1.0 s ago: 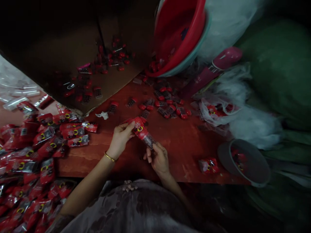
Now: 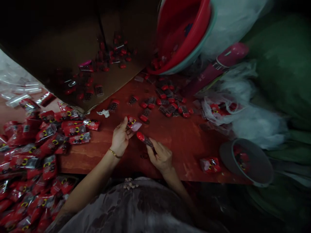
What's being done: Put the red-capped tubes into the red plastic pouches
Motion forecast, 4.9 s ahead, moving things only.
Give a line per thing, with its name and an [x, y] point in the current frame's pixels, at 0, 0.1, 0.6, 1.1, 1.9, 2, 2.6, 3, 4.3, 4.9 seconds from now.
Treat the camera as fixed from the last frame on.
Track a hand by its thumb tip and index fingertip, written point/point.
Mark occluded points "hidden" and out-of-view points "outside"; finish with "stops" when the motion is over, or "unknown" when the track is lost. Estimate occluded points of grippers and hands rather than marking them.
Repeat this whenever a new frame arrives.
red plastic pouch: [133, 124] [132, 124] [137, 125] [137, 128] [140, 127] [140, 127] [145, 126] [144, 127] [143, 144] [134, 137]
red-capped tube: [145, 140] [145, 140] [138, 143] [149, 142] [149, 139] [150, 138] [148, 137] [147, 137] [153, 131] [154, 136]
left hand: [128, 116]/[129, 120] [127, 116]/[130, 120] [130, 115]/[132, 124] [132, 119]/[131, 126] [145, 132]/[142, 128] [144, 131]/[141, 129] [144, 131]/[144, 132] [144, 128]/[142, 130] [141, 143]/[142, 138] [131, 131]/[130, 134]
right hand: [148, 147]/[147, 139] [150, 146]/[148, 138] [145, 143]/[139, 143] [158, 144]/[159, 141] [156, 141]/[158, 139] [156, 140]/[158, 138] [150, 139]/[147, 140] [148, 142]/[146, 141] [149, 141]/[145, 141] [156, 137]/[143, 131]

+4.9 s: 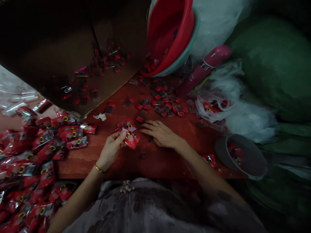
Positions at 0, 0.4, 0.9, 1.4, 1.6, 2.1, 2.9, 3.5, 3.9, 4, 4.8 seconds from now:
red-capped tube: [150, 137] [154, 137] [146, 143] [145, 145] [145, 146] [144, 145] [135, 142] [128, 142] hidden hidden hidden
red-capped tube: [141, 116] [141, 116] [141, 116] [141, 116] [141, 116] [141, 116] [141, 116] [141, 116] [141, 116] [141, 116] [148, 130]
left hand: [126, 133]/[126, 136] [127, 130]/[128, 133] [127, 132]/[128, 137] [128, 133]/[128, 140] [130, 134]/[128, 137] [137, 138]/[134, 136] [138, 140]/[136, 141] [134, 145]/[134, 146] [93, 140]/[89, 145] unknown
right hand: [153, 137]/[140, 133] [154, 140]/[155, 137] [149, 145]/[146, 147] [146, 147]/[145, 146] [146, 148]/[144, 148] [144, 147]/[142, 145] [135, 149]/[139, 147] [132, 148]/[129, 144] [131, 141]/[130, 137] [140, 128]/[140, 122] [145, 136]/[145, 129]

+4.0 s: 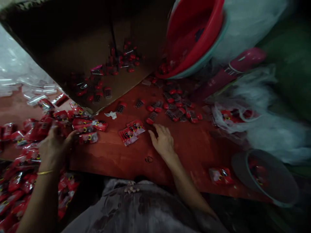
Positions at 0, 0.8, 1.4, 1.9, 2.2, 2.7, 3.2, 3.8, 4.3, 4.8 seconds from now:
red plastic pouch: hidden hidden [141, 130] [140, 125] [140, 127] [137, 130] [138, 131] [145, 136] [145, 137] [145, 132]
red-capped tube: [152, 118] [158, 133] [158, 128] [158, 128] [158, 128] [159, 131] [157, 133] [154, 150] [155, 149] [155, 145]
right hand: [150, 130]/[150, 124] [155, 138]/[155, 131] [150, 135]/[149, 131] [145, 129]/[144, 137] [146, 131]/[145, 141] [165, 131]/[160, 123] [160, 137]/[158, 129] [157, 149]/[153, 151] [157, 149]/[152, 150] [157, 146]/[152, 145]

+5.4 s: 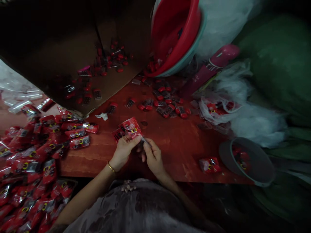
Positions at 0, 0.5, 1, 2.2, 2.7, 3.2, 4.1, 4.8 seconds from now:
red plastic pouch: [133, 129] [136, 128] [130, 129] [131, 128] [111, 131] hidden hidden hidden
red-capped tube: [142, 139] [142, 135] [138, 135] [135, 134] [114, 133] hidden hidden hidden
red plastic pouch: hidden hidden hidden hidden hidden hidden [131, 124] [136, 135]
bunch of red-capped tubes: [166, 103] [166, 103] [166, 103] [166, 103] [166, 103] [162, 99] [163, 110] [163, 110]
left hand: [142, 137]/[141, 140] [142, 133]/[145, 137] [139, 130]/[142, 134] [136, 129]/[139, 133] [113, 131]/[116, 135] [108, 126]/[107, 122] [130, 129]/[131, 122] [138, 132]/[138, 132]
right hand: [144, 143]/[139, 143] [145, 140]/[141, 140] [141, 138]/[138, 137] [135, 140]/[136, 139] [129, 129]/[133, 121] [151, 93]/[157, 87] [133, 131]/[132, 131] [142, 133]/[141, 141]

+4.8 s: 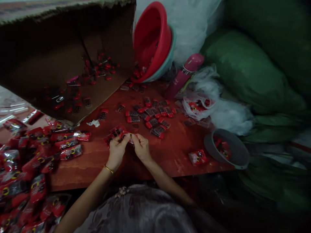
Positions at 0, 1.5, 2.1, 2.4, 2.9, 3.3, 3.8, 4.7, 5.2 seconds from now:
red plastic pouch: [128, 137] [128, 139] [132, 139] [135, 137] [128, 135] [122, 135] [123, 134] hidden hidden
red-capped tube: [157, 133] [150, 138] [146, 150] [144, 147] [138, 142] [131, 141] [128, 138] hidden hidden
red-capped tube: hidden [150, 123] [150, 123] [150, 123] [150, 123] [150, 123] [150, 123] [149, 124] [151, 133]
left hand: [130, 134]/[130, 134] [127, 134]/[127, 138] [132, 137]/[132, 139] [138, 141]/[135, 140] [136, 138]/[135, 140] [126, 136]/[128, 137] [126, 138]/[130, 145] [106, 132]/[104, 127] [122, 133]/[123, 129]
right hand: [133, 135]/[134, 143] [150, 141]/[151, 138] [149, 149]/[147, 147] [147, 147]/[145, 146] [140, 142]/[139, 142] [134, 142]/[134, 142] [130, 142]/[130, 142] [150, 133]/[152, 128] [135, 139]/[134, 136]

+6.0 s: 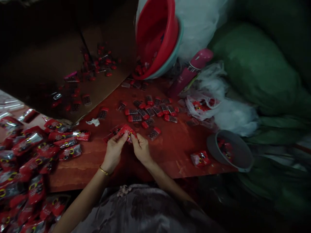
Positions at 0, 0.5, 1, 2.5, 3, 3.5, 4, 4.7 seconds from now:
red plastic pouch: [128, 132] [130, 134] [131, 137] [124, 134] [121, 137] hidden hidden hidden
red-capped tube: [154, 133] [154, 134] [156, 143] [134, 143] [125, 140] hidden hidden hidden
red plastic pouch: hidden hidden hidden hidden hidden hidden [124, 133] [128, 127]
red-capped tube: [171, 118] [171, 118] [171, 118] [171, 118] [171, 118] [162, 124] [146, 137] [150, 136]
left hand: [129, 134]/[128, 134] [128, 131]/[125, 135] [128, 134]/[127, 137] [133, 138]/[135, 137] [127, 139]/[132, 145] [93, 131]/[96, 126] [125, 133]/[126, 128] [125, 130]/[125, 136]
right hand: [132, 135]/[133, 143] [150, 134]/[159, 129] [154, 148]/[152, 139] [135, 147]/[133, 145] [125, 145]/[131, 149] [158, 125]/[162, 120] [140, 138]/[140, 132] [134, 130]/[134, 140]

